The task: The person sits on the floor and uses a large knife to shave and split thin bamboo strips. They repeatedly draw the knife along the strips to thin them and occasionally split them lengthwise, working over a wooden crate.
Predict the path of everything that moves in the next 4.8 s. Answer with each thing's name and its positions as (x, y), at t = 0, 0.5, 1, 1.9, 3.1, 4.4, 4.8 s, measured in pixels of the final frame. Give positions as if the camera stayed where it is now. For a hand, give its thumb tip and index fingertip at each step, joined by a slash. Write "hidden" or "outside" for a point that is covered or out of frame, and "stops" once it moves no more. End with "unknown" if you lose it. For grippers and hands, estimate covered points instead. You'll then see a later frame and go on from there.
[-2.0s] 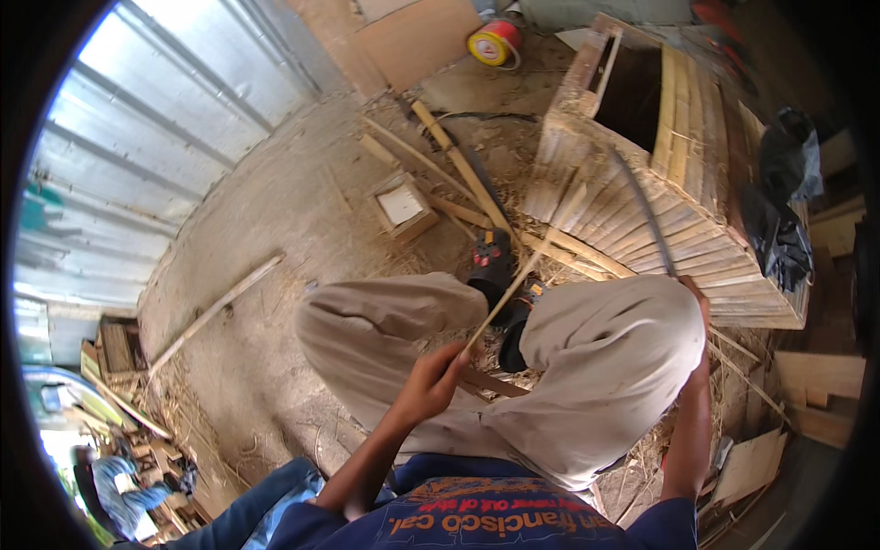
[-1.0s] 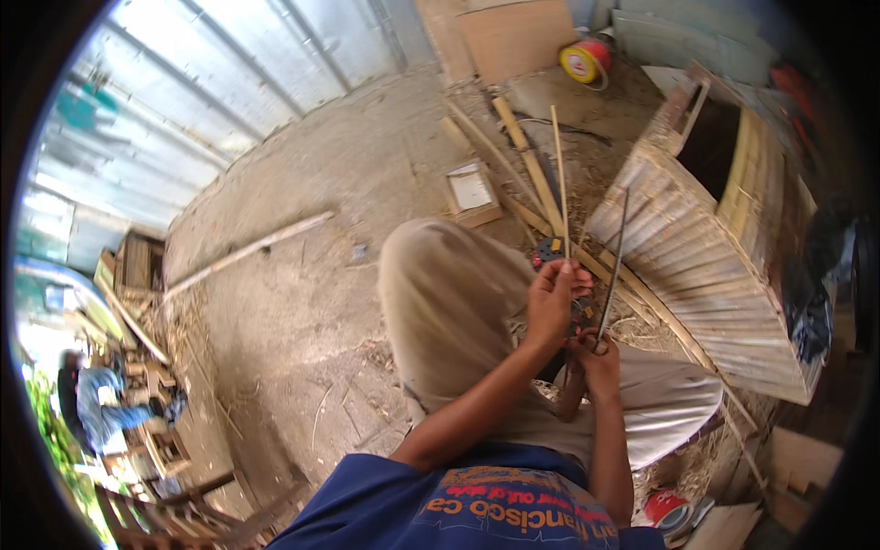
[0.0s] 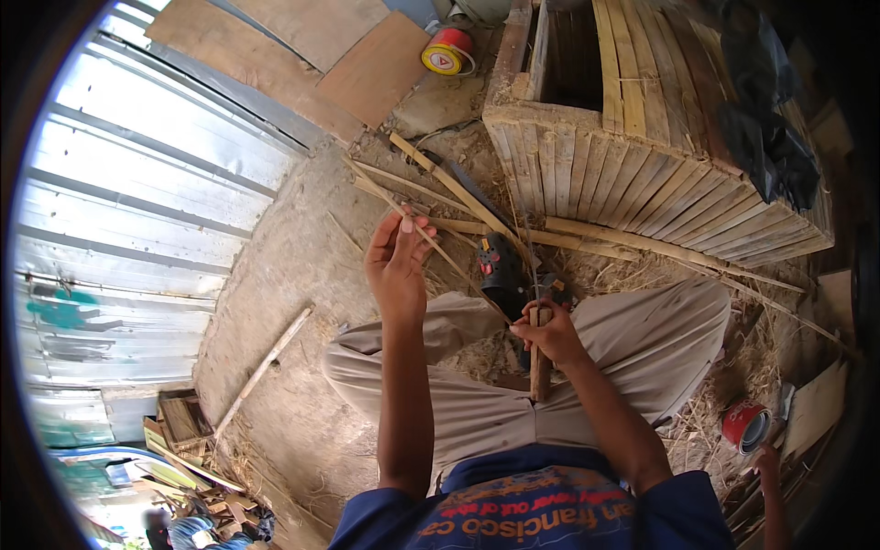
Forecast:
large knife with wooden handle: (535, 282) (528, 276) (522, 265) (689, 90) (598, 199) (556, 216) (645, 181)
thin bamboo strip: (426, 236) (412, 242) (415, 297) (465, 172) (473, 294) (556, 179) (469, 228)
left hand: (403, 222)/(409, 209) (393, 228)/(389, 213) (353, 222)/(339, 189) (427, 277)/(427, 306) (427, 368)/(429, 387) (505, 293)/(504, 300) (439, 348)/(450, 355)
right hand: (514, 327)/(524, 314) (511, 328)/(520, 316) (514, 326)/(525, 311) (701, 193)/(722, 166) (640, 269)/(653, 262) (624, 258)/(630, 249) (644, 239)/(653, 241)

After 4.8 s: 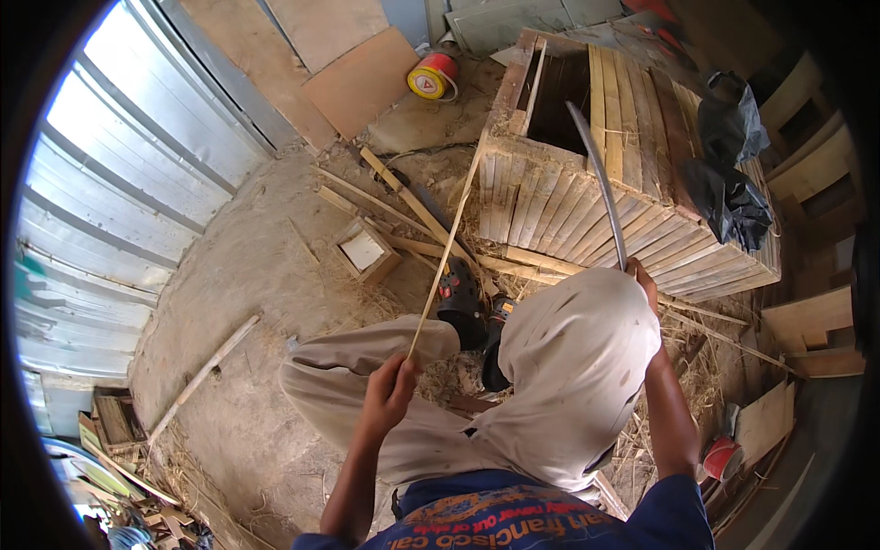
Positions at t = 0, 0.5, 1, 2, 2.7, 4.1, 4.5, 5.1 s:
large knife with wooden handle: (613, 220) (518, 251) (518, 252) (555, 239) (539, 243) (541, 244) (546, 244) (517, 255)
thin bamboo strip: (448, 247) (535, 181) (532, 203) (468, 328) (503, 329) (488, 337) (426, 332) (546, 207)
left hand: (410, 362)/(420, 370) (497, 278)/(508, 269) (485, 307)/(498, 309) (415, 405)/(426, 403) (466, 364)/(470, 384) (436, 404)/(438, 416) (363, 385)/(368, 398) (507, 271)/(515, 273)
right hand: (608, 271)/(615, 272) (582, 273)/(581, 257) (584, 280)/(583, 265) (602, 286)/(603, 277) (592, 284)/(591, 277) (602, 289)/(605, 282) (609, 286)/(609, 278) (586, 275)/(581, 264)

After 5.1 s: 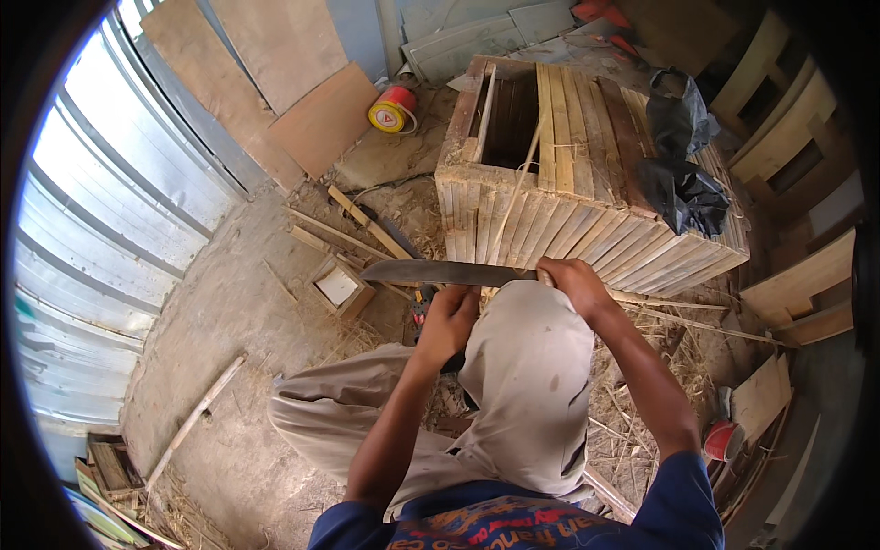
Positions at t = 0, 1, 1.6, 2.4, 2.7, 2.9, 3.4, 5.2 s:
large knife with wooden handle: (481, 275) (543, 248) (501, 265) (479, 277) (515, 257) (509, 263) (528, 258) (629, 304)
thin bamboo strip: (502, 227) (420, 355) (496, 276) (500, 229) (460, 347) (443, 339) (471, 339) (613, 210)
left hand: (471, 291)/(480, 292) (363, 426)/(375, 423) (447, 347)/(449, 347) (474, 291)/(472, 306) (420, 404)/(415, 417) (417, 392)/(415, 407) (433, 392)/(431, 403) (612, 263)/(605, 293)
right hand: (549, 286)/(544, 276) (576, 298)/(578, 291) (560, 302)/(555, 289) (548, 287)/(544, 276) (559, 305)/(563, 298) (560, 299)/(567, 294) (566, 304)/(570, 294) (588, 324)/(594, 319)

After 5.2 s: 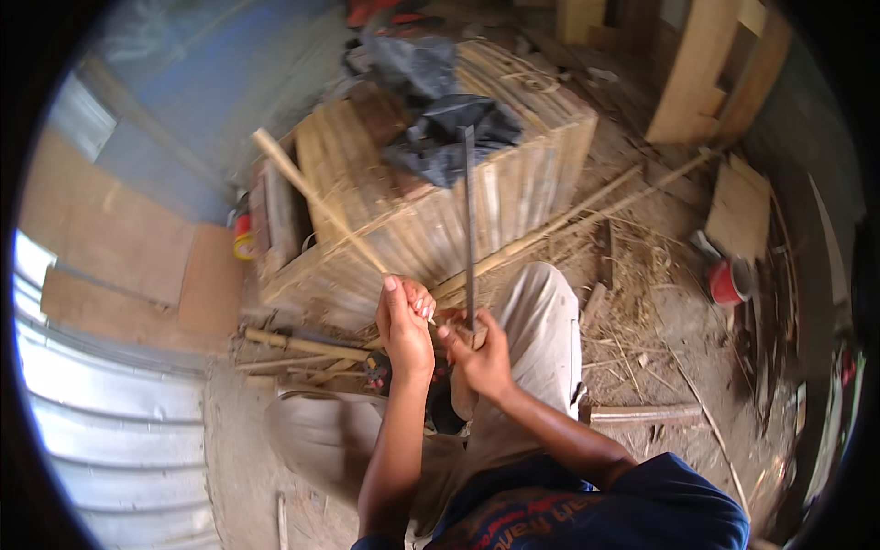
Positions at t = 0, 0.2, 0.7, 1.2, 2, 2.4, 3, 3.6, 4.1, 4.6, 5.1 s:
large knife with wooden handle: (470, 275) (486, 282) (472, 241) (395, 296) (212, 320) (227, 320) (263, 305) (239, 312) (236, 331) (323, 294) (340, 291)
thin bamboo strip: (351, 236) (393, 223) (326, 228) (162, 283) (169, 308) (169, 316) (172, 309) (177, 307) (178, 310) (176, 297) (170, 295)
left hand: (384, 278)/(407, 302) (418, 254)/(444, 281) (160, 197)/(200, 186) (61, 308)/(89, 310) (92, 376)/(124, 350) (95, 378)/(129, 356) (93, 376)/(123, 352) (89, 375)/(125, 356) (92, 374)/(122, 352) (85, 355)/(118, 339) (84, 350)/(120, 330)
right hand: (436, 325)/(447, 313) (458, 318)/(467, 314) (458, 288)/(483, 272) (411, 328)/(407, 326) (251, 350)/(259, 342) (265, 338)/(278, 338) (282, 323)/(298, 336) (270, 330)/(285, 337) (270, 348)/(288, 352) (333, 313)/(347, 325) (346, 308)/(357, 324)

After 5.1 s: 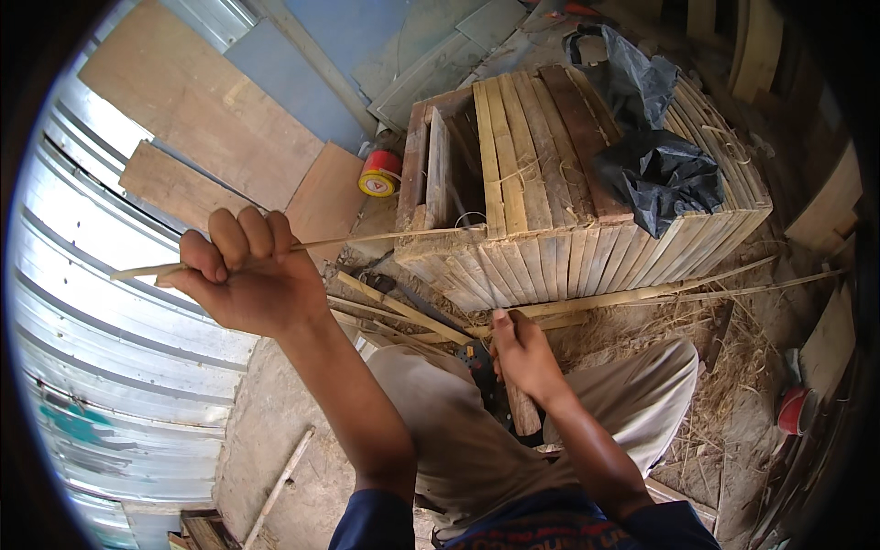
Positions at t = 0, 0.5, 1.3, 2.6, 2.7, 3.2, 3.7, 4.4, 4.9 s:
large knife with wooden handle: (491, 291) (433, 291) (416, 290) (484, 286) (497, 282) (416, 303) (469, 300) (496, 302) (573, 266)
thin bamboo strip: (303, 246) (302, 259) (303, 265) (304, 261) (307, 258) (300, 257) (304, 260) (292, 211) (413, 185)
left hand: (153, 283)/(215, 273) (160, 314)/(221, 287) (171, 325)/(228, 294) (175, 314)/(223, 279) (173, 311)/(219, 276) (153, 303)/(207, 277) (158, 312)/(213, 285) (266, 212)/(327, 220) (420, 173)/(439, 171)
right hand: (494, 314)/(492, 330) (434, 326)/(444, 330) (432, 343)/(440, 344) (487, 308)/(494, 324) (495, 307)/(496, 329) (442, 356)/(448, 345) (480, 326)/(485, 334) (506, 326)/(498, 345) (541, 313)/(553, 291)

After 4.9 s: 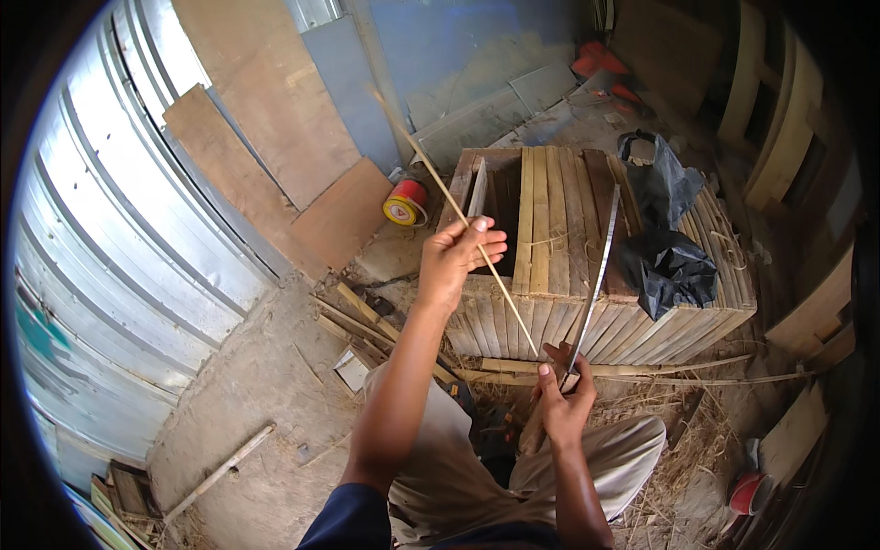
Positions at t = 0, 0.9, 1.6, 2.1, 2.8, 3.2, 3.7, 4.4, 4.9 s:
large knife with wooden handle: (582, 330) (553, 352) (544, 369) (545, 367) (588, 251) (495, 276) (473, 332) (409, 264) (427, 271)
thin bamboo strip: (467, 227) (474, 236) (509, 235) (537, 253) (546, 327) (450, 326) (341, 215) (374, 228) (377, 232)
left hand: (479, 219)/(491, 221) (464, 216)/(479, 218) (511, 244)/(512, 232) (537, 267)/(534, 258) (522, 386)/(529, 366) (389, 434)/(394, 377) (281, 172)/(335, 199) (294, 193)/(344, 231) (280, 201)/(341, 231)
right hand: (546, 364)/(559, 348) (527, 388)/(531, 377) (536, 397)/(530, 392) (518, 399)/(517, 391) (550, 294)/(560, 277) (458, 285)/(459, 295) (474, 353)/(457, 362) (428, 317)/(418, 321) (443, 309)/(429, 327)

